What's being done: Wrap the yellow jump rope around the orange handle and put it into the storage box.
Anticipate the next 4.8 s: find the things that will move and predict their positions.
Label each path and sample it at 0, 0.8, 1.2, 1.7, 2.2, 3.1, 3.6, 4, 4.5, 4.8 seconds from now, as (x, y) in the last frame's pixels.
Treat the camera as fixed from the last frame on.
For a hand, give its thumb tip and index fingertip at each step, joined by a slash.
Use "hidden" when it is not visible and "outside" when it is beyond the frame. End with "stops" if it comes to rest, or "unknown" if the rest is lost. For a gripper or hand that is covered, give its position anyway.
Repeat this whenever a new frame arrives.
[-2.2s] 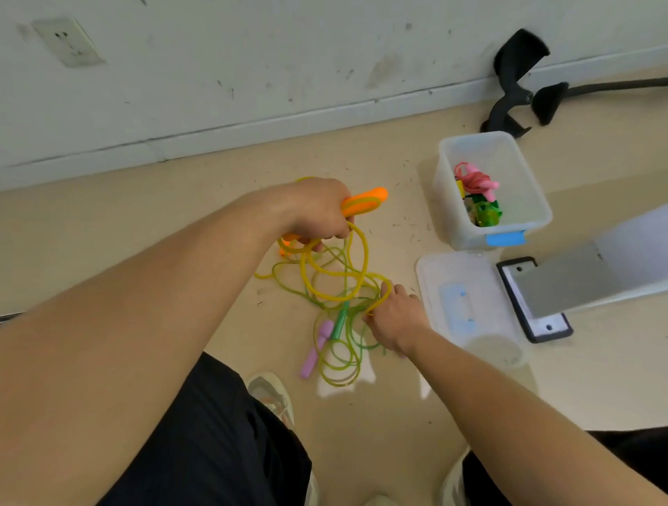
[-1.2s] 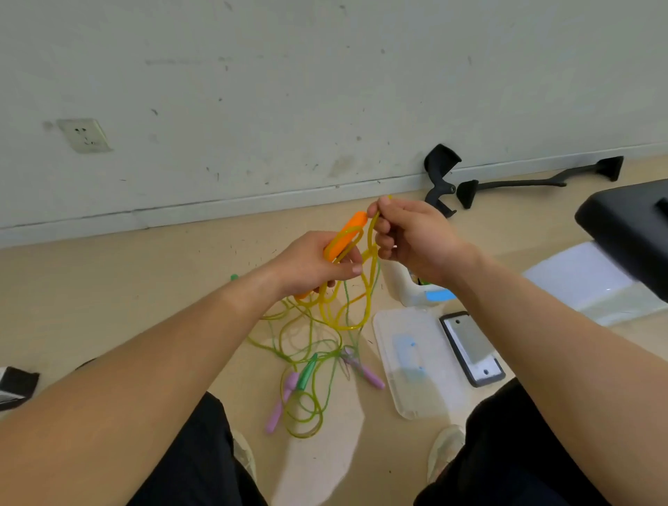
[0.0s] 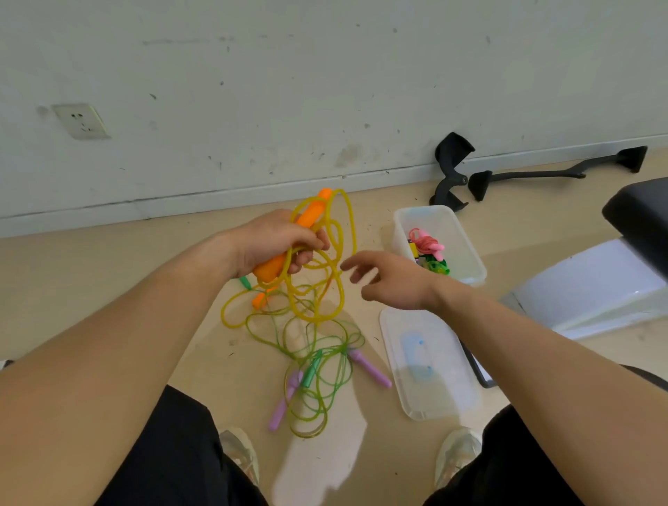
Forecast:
yellow jump rope with orange handles: (308, 252) (270, 205) (258, 208) (259, 214) (325, 238) (323, 245) (252, 230) (291, 262) (356, 243) (359, 254)
left hand: (320, 245)/(324, 248) (269, 184)/(271, 175) (255, 183)/(264, 177) (257, 197)/(264, 190) (337, 267)/(332, 239) (328, 231)/(306, 250) (244, 214)/(227, 219) (299, 259)/(282, 252) (360, 247)/(360, 236) (374, 247)/(377, 240)
right hand: (361, 290)/(342, 265) (321, 283)/(318, 281) (291, 321)/(301, 317) (287, 274)/(298, 296) (340, 169)/(353, 208) (355, 300)/(334, 281) (312, 288)/(314, 297) (316, 230)/(316, 233) (380, 196)/(371, 186) (371, 193)/(366, 186)

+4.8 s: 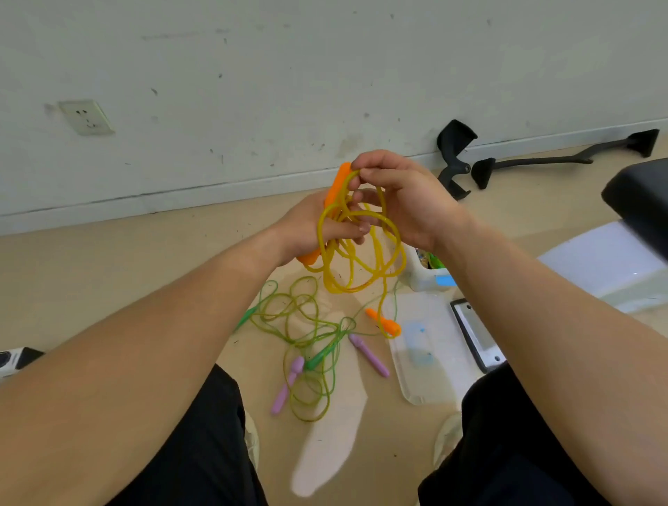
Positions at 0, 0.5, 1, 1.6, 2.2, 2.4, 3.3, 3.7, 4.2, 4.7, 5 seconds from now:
yellow jump rope with orange handles: (350, 238) (306, 218) (302, 287) (299, 301) (305, 312) (304, 310) (324, 272) (304, 286) (308, 290) (338, 305) (344, 307)
left hand: (365, 231)/(367, 224) (312, 200)/(307, 205) (302, 233)/(284, 244) (293, 263)/(291, 264) (303, 281)/(303, 280) (294, 282)/(293, 273) (332, 247)/(341, 226) (332, 264)/(329, 251) (325, 290)/(330, 279) (350, 260)/(357, 285) (347, 285)/(371, 271)
right hand: (360, 177)/(353, 170) (345, 242)/(334, 250) (376, 248)/(380, 255) (381, 303)/(380, 300) (335, 304)/(336, 296) (329, 294)/(337, 296) (326, 262)/(339, 253) (354, 270)/(362, 247) (347, 267)/(367, 268) (352, 241)/(355, 255) (358, 249)/(352, 241)

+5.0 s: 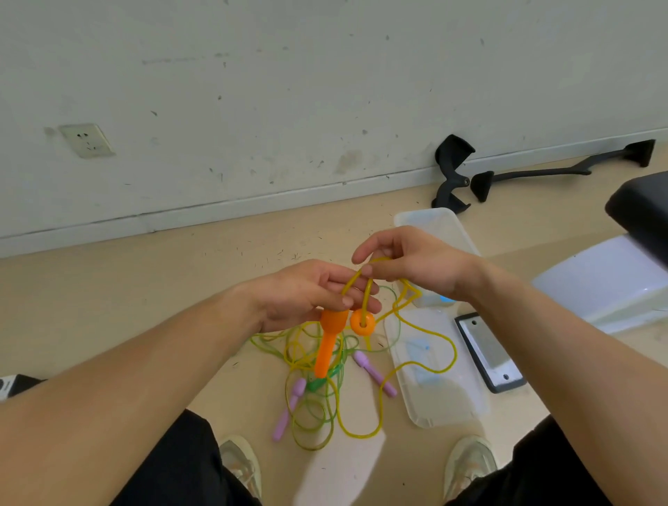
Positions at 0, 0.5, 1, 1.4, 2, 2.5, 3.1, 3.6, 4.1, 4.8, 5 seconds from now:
yellow jump rope with orange handles: (347, 332) (335, 352) (338, 350) (335, 356) (333, 302) (324, 316) (306, 298) (325, 288) (336, 276) (343, 248) (342, 249)
left hand: (349, 308)/(374, 294) (346, 320)/(364, 325) (361, 319)/(372, 326) (357, 331)/(368, 334) (317, 234)/(330, 232) (363, 271)/(354, 255) (323, 226)/(314, 221) (328, 218)/(320, 224) (345, 243)/(339, 225) (339, 205)/(313, 207) (332, 214)/(311, 210)
right hand: (360, 271)/(354, 263) (360, 289)/(381, 280) (360, 273)/(377, 275) (372, 280)/(378, 272) (347, 269)/(347, 292) (348, 288)/(360, 306) (331, 280)/(343, 306) (338, 308)/(339, 286) (372, 312)/(363, 283) (331, 280)/(332, 296) (342, 272)/(338, 297)

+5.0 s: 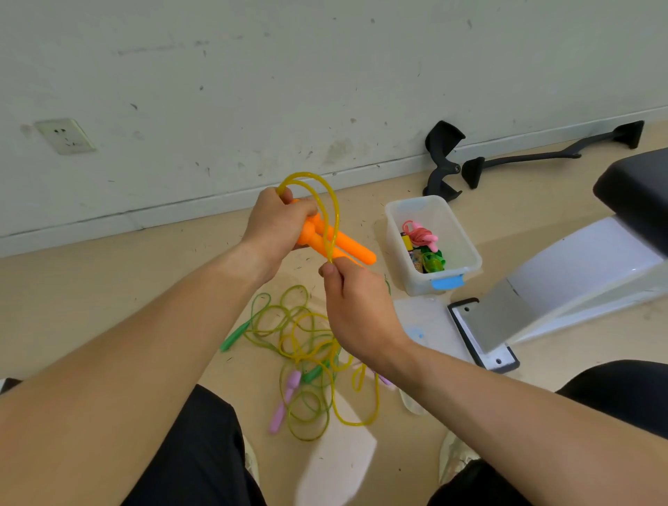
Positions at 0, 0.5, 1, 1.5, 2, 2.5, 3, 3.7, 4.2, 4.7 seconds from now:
yellow jump rope with orange handles: (328, 240) (325, 244) (336, 260) (333, 307) (335, 306) (337, 311) (333, 312) (341, 313) (338, 306) (328, 311)
left hand: (317, 204)/(295, 201) (331, 207)/(294, 199) (338, 224)/(304, 205) (357, 290)/(337, 251) (363, 273)/(345, 250) (362, 288)/(354, 261) (350, 275)/(344, 263) (346, 289)/(352, 266) (352, 277)/(350, 253) (345, 285)/(346, 253)
right hand: (328, 263)/(325, 288) (307, 279)/(316, 293) (333, 285)/(356, 306) (342, 256)/(350, 271) (349, 249)/(357, 256) (347, 258)/(356, 259) (352, 254)/(356, 250) (359, 258)/(370, 257) (366, 246)/(357, 246) (349, 278)/(338, 256)

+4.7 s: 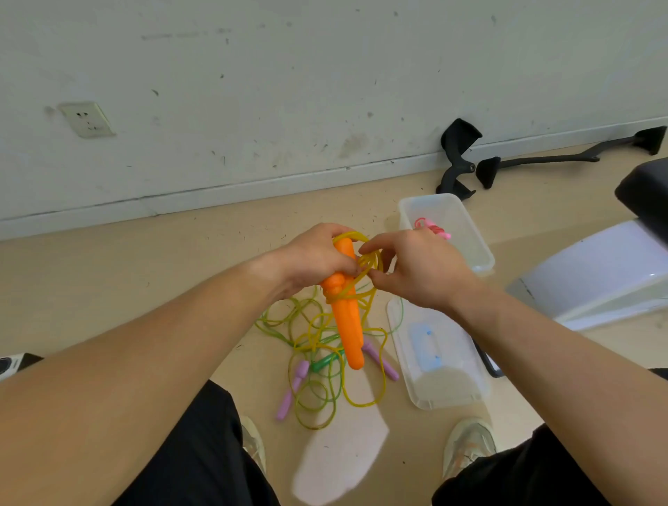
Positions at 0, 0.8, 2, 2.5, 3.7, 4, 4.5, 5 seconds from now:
yellow jump rope with orange handles: (345, 299) (349, 302) (341, 289) (341, 298) (344, 292) (347, 299) (352, 298) (362, 306)
left hand: (365, 274)/(365, 244) (367, 286)/(367, 239) (366, 266)/(365, 243) (366, 262)/(364, 248) (367, 257)/(366, 269) (377, 266)/(357, 280) (363, 251)/(355, 272) (379, 249)/(359, 257)
right hand: (369, 268)/(357, 246) (365, 270)/(361, 252) (369, 262)/(366, 250) (367, 267)/(364, 257) (367, 265)/(387, 277) (365, 271)/(383, 277) (370, 273)/(395, 280) (364, 270)/(388, 277)

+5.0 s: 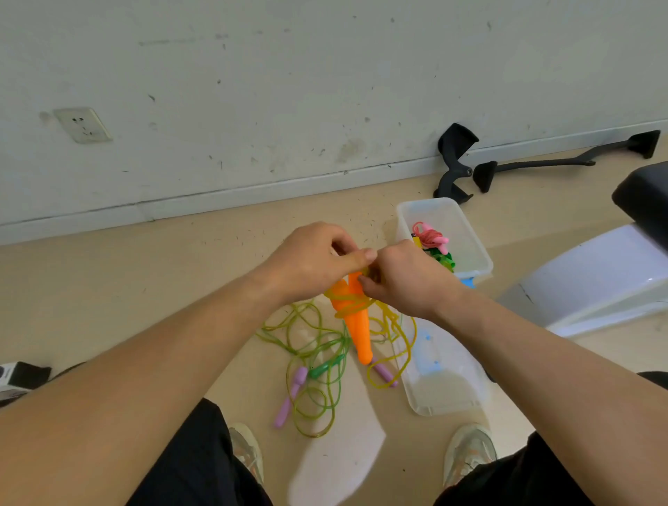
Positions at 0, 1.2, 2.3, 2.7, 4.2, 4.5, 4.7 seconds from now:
left hand: (377, 256)/(357, 263) (347, 257)/(340, 276) (310, 291)/(308, 304) (358, 278)/(345, 300) (301, 279)/(307, 298) (361, 275)/(347, 297) (349, 249)/(333, 277)
right hand: (362, 276)/(386, 283) (365, 278)/(393, 287) (377, 280)/(394, 287) (357, 284)/(376, 287) (364, 290)/(384, 291) (362, 285)/(380, 289) (378, 281)/(397, 287)

